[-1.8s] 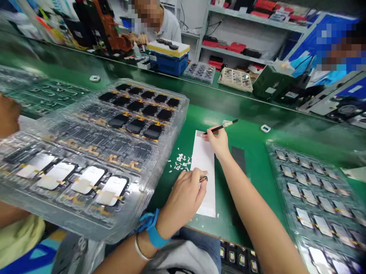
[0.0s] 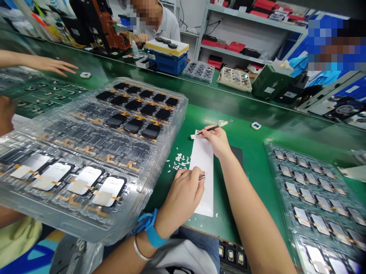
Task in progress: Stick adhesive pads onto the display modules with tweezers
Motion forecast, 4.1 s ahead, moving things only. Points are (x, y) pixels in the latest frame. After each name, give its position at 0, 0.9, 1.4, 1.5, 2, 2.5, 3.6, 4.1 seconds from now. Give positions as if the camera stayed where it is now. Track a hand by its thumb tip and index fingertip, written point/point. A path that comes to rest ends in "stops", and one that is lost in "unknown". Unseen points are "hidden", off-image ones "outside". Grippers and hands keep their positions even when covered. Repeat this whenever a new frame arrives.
black tweezers with taped handle: (214, 128) (239, 186) (239, 187) (239, 187) (238, 185) (307, 206) (272, 206) (278, 206)
display module with orange flex cable: (201, 177) (196, 178) (196, 178) (196, 179) (195, 180) (195, 185) (200, 186) (197, 187)
left hand: (201, 179)/(206, 179) (194, 171)/(196, 173) (194, 171)/(195, 174) (195, 171)/(196, 174) (196, 172)/(194, 176) (200, 183)/(195, 178) (203, 184)/(200, 181) (204, 186)/(203, 185)
right hand: (198, 127)/(206, 129) (218, 176)/(224, 180) (216, 177)/(224, 180) (217, 177)/(223, 180) (216, 177)/(222, 180) (280, 191)/(288, 196) (253, 201)/(256, 203) (257, 200)/(261, 201)

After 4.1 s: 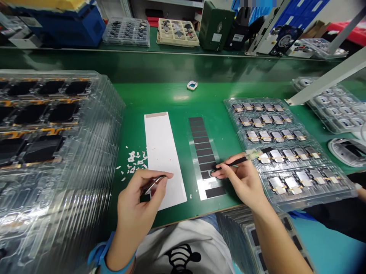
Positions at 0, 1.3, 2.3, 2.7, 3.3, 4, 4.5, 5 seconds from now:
black tweezers with taped handle: (240, 161) (194, 186) (195, 186) (196, 189) (199, 193) hidden hidden (181, 172)
display module with orange flex cable: (154, 184) (152, 174) (154, 172) (153, 173) (154, 179) (161, 180) hidden hidden
left hand: (163, 179)/(162, 178) (151, 179)/(152, 149) (152, 178)/(154, 149) (152, 179)/(155, 149) (156, 179)/(157, 150) (162, 192)/(164, 158) unknown
right hand: (222, 164)/(226, 162) (163, 178)/(169, 184) (165, 179)/(171, 181) (164, 182)/(165, 186) (166, 184)/(174, 185) unknown

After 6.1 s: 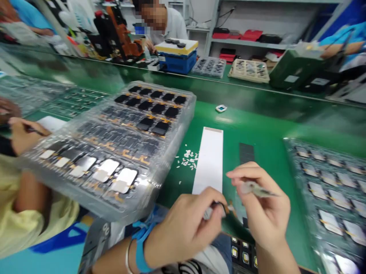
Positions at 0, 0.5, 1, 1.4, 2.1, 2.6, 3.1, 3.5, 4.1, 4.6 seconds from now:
black tweezers with taped handle: (252, 190) (222, 202) (222, 202) (216, 170) (229, 170) (228, 172) (228, 177) (240, 149) (242, 127) (241, 127)
display module with orange flex cable: (216, 209) (204, 182) (205, 185) (211, 197) (199, 180) (200, 182) (201, 181) (207, 181) (214, 184) (213, 184)
left hand: (219, 214)/(224, 217) (211, 180)/(210, 184) (212, 182)/(213, 186) (217, 196)/(217, 197) (203, 177)/(201, 178) (203, 180)/(200, 179) (204, 177)/(202, 179) (208, 180)/(208, 181) (214, 184)/(216, 190) (214, 184)/(215, 190)
right hand: (236, 183)/(229, 181) (219, 180)/(215, 177) (220, 179)/(216, 180) (218, 168)/(209, 164) (206, 174)/(208, 182) (204, 174)/(207, 184) (205, 173)/(207, 183) (233, 142)/(224, 156) (229, 127)/(233, 128) (228, 127)/(229, 128)

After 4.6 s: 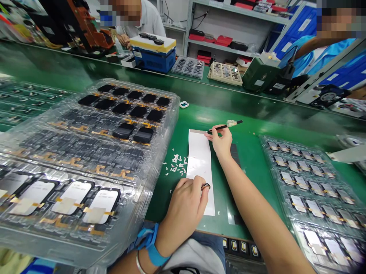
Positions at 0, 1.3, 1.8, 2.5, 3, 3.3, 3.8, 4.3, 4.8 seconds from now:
black tweezers with taped handle: (224, 126) (222, 136) (189, 168) (191, 168) (191, 166) (192, 164) (194, 164) (266, 147) (277, 185)
display module with orange flex cable: (205, 186) (199, 185) (204, 202) (205, 203) (204, 201) (203, 201) (203, 202) (210, 208) (209, 205)
left hand: (206, 187)/(207, 192) (204, 186)/(202, 184) (217, 204)/(209, 199) (216, 204)/(211, 200) (214, 203)/(211, 199) (214, 202)/(209, 200) (212, 201)/(209, 201) (213, 206)/(214, 213) (216, 203)/(212, 209)
right hand: (213, 127)/(214, 128) (211, 153)/(212, 141) (193, 188)/(188, 184) (194, 186)/(189, 181) (194, 185)/(189, 182) (194, 184)/(190, 181) (195, 185)/(194, 181) (262, 153)/(264, 144) (256, 185)/(262, 183)

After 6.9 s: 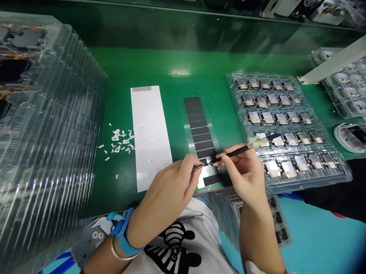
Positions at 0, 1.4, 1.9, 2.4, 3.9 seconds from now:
black tweezers with taped handle: (243, 149) (257, 149) (223, 154) (214, 171) (215, 173)
display module with orange flex cable: (197, 167) hidden (157, 160) (154, 154) (155, 154)
right hand: (222, 155)/(227, 151) (249, 145)/(248, 147) (185, 151)/(198, 151) (174, 158)/(182, 160) (174, 159)/(182, 161)

